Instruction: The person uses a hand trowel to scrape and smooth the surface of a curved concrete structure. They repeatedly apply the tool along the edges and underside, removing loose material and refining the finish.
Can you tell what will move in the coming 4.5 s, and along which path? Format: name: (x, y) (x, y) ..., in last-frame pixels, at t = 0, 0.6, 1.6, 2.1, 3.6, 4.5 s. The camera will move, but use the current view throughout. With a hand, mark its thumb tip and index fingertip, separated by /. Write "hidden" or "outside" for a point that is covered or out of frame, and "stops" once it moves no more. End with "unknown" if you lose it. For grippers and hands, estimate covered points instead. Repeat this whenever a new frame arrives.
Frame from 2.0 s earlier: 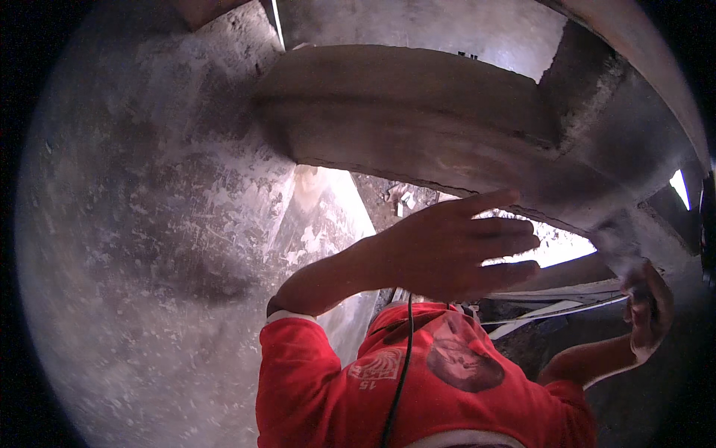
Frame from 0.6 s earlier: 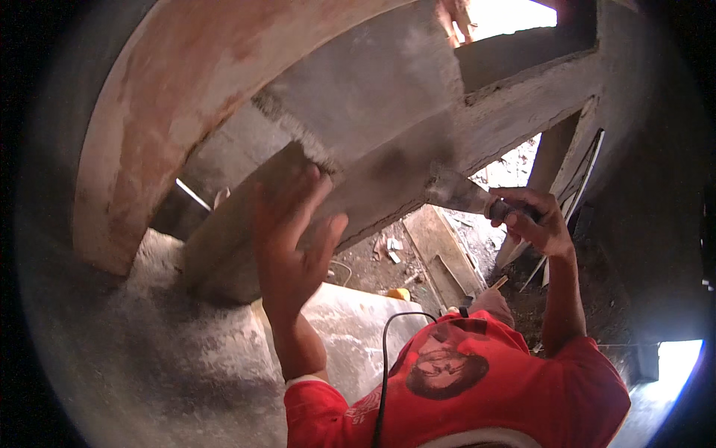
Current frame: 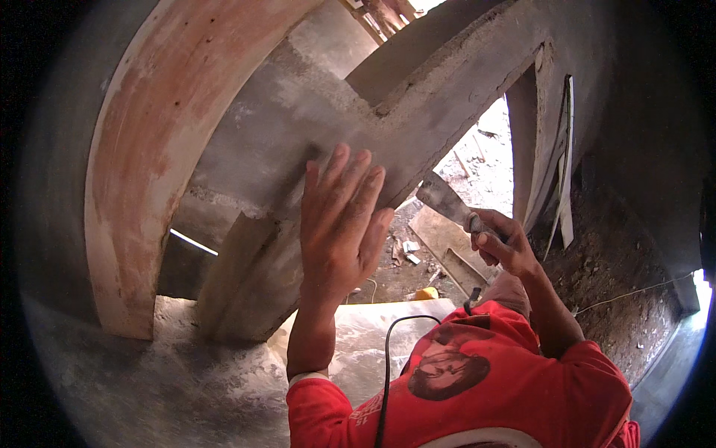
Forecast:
metal scraper trowel with dark handle: (459, 212) (496, 192) (545, 191) (549, 180) (478, 135) (487, 118)
left hand: (387, 212)/(378, 170) (450, 130)/(425, 68) (517, 16)/outside (528, 33)/(516, 10) (447, 187)/(442, 170) (443, 192)/(434, 172)
right hand: (480, 236)/(469, 216) (508, 215)/(500, 202) (549, 206)/(541, 202) (554, 191)/(545, 189) (473, 165)/(482, 140) (486, 155)/(489, 132)

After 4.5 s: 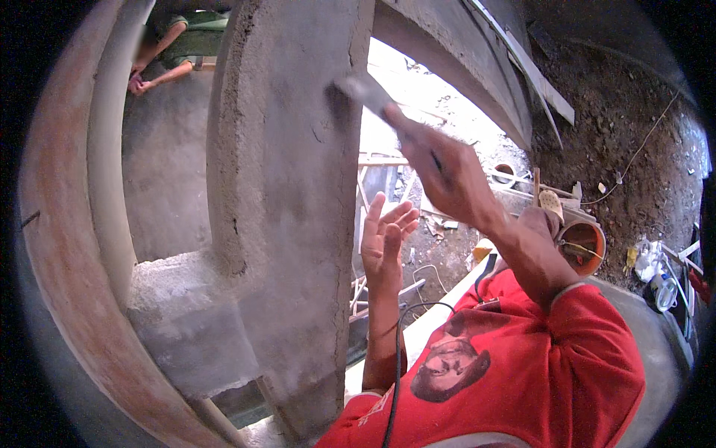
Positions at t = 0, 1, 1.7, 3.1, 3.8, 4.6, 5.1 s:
metal scraper trowel with dark handle: (381, 106) (366, 90) (365, 46) (377, 46) (389, 25) (413, 101) (404, 67)
left hand: (393, 227)/(380, 197) (385, 218)/(372, 188) (384, 196)/(369, 168) (388, 197)/(374, 174) (395, 193)/(383, 173) (405, 187)/(391, 164) (397, 190)/(386, 166)
right hand: (411, 152)/(397, 120) (395, 133)/(382, 99) (381, 89)/(374, 63) (402, 80)/(391, 60) (414, 54)/(405, 35) (437, 143)/(423, 107) (428, 89)/(412, 61)

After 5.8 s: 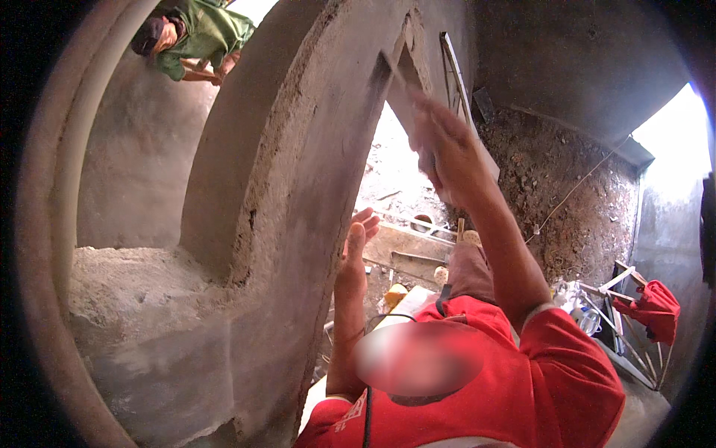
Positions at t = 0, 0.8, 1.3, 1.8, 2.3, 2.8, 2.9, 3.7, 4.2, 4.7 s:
metal scraper trowel with dark handle: (403, 83) (427, 73) (425, 110) (406, 129) (403, 129) (396, 137) (398, 152) (401, 126) (401, 143) (394, 162)
left hand: (358, 223)/(363, 208) (334, 254)/(342, 225) (335, 284)/(337, 252) (318, 304)/(320, 270) (307, 318)/(305, 275) stops
right hand: (422, 95)/(418, 75) (445, 71)/(438, 60) (440, 108)/(437, 99) (430, 106)/(425, 98) (431, 111)/(426, 102) (420, 123)/(413, 112) (425, 129)/(418, 120) (430, 115)/(423, 106) (431, 124)/(427, 115) (423, 141)/(415, 132)

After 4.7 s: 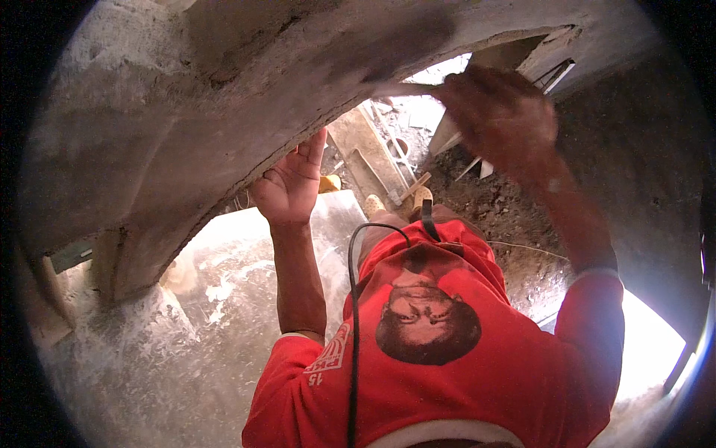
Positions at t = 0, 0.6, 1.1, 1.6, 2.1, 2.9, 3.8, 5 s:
metal scraper trowel with dark handle: (425, 90) (452, 77) (383, 110) (394, 107) (393, 108) (350, 130) (359, 132) (341, 151)
left hand: (237, 154)/(269, 114) (237, 153)/(267, 113) (242, 155)/(268, 117) (239, 155)/(264, 115) (248, 156)/(273, 119) (247, 165)/(271, 128) (249, 168)/(271, 139) (235, 193)/(245, 166)
right hand: (466, 99)/(466, 86) (464, 98)/(458, 86) (415, 116)/(413, 104) (420, 121)/(415, 108) (428, 121)/(416, 110) (387, 137)/(383, 128) (387, 147)/(378, 132) (357, 169)/(359, 157)

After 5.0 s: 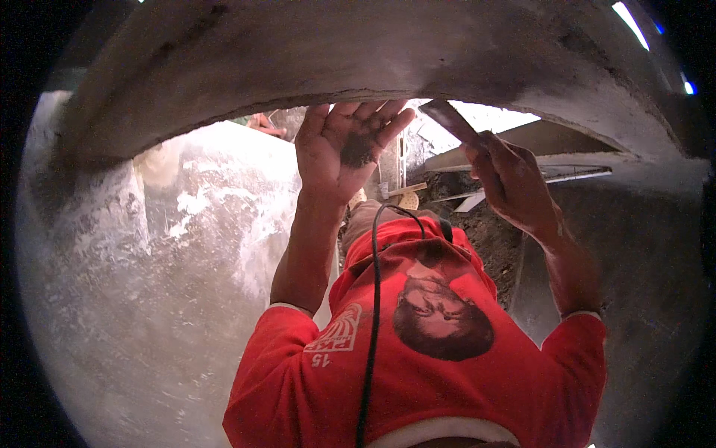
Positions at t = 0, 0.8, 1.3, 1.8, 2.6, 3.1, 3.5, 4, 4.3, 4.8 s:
metal scraper trowel with dark handle: (463, 131) (457, 127) (457, 116) (397, 110) (400, 104) (426, 110) (423, 113) (433, 130) (422, 124) (387, 110)
left hand: (316, 96)/(364, 77) (284, 121)/(330, 93) (282, 120)/(330, 94) (274, 115)/(319, 86) (275, 111)/(324, 86) (272, 112)/(327, 91) (268, 116)/(323, 95) (268, 116)/(321, 96) (266, 119)/(317, 95) (268, 116)/(315, 96)
right hand: (473, 156)/(470, 147) (450, 150)/(445, 144) (462, 141)/(454, 137) (415, 130)/(407, 128) (415, 127)/(411, 127) (417, 130)/(416, 130) (415, 133)/(412, 133) (431, 141)/(428, 144) (418, 145)/(417, 148) (385, 130)/(382, 128)

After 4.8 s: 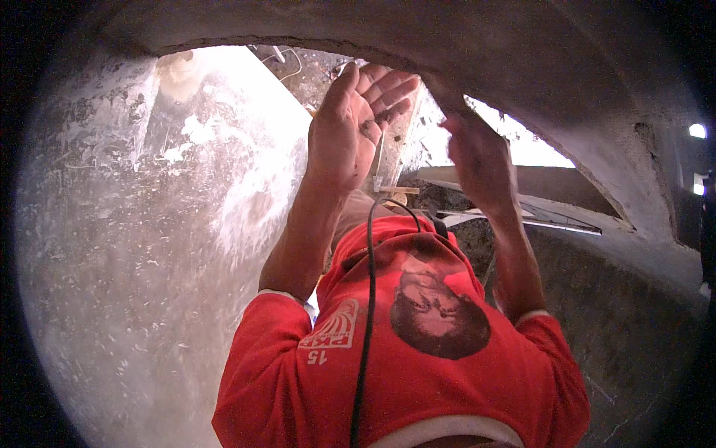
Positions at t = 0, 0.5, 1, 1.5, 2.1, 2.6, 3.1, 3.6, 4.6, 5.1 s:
metal scraper trowel with dark handle: (453, 106) (425, 82) (425, 97) (436, 114) (385, 72) (445, 114) (402, 83) (371, 68) (380, 77) (380, 77)
left hand: (343, 62)/(386, 65) (322, 59)/(366, 59) (316, 59)/(364, 63) (312, 60)/(360, 63) (301, 56)/(353, 60) (305, 58)/(357, 61) (303, 56)/(353, 58) (296, 56)/(340, 62) (282, 56)/(336, 56) (277, 62)/(328, 59)
right hand: (448, 123)/(439, 121) (429, 104)/(420, 107) (429, 120)/(420, 125) (425, 124)/(418, 128) (394, 101)/(384, 101) (430, 123)/(422, 129) (409, 104)/(405, 108) (375, 92)/(374, 93) (390, 104)/(389, 106) (379, 102)/(379, 99)

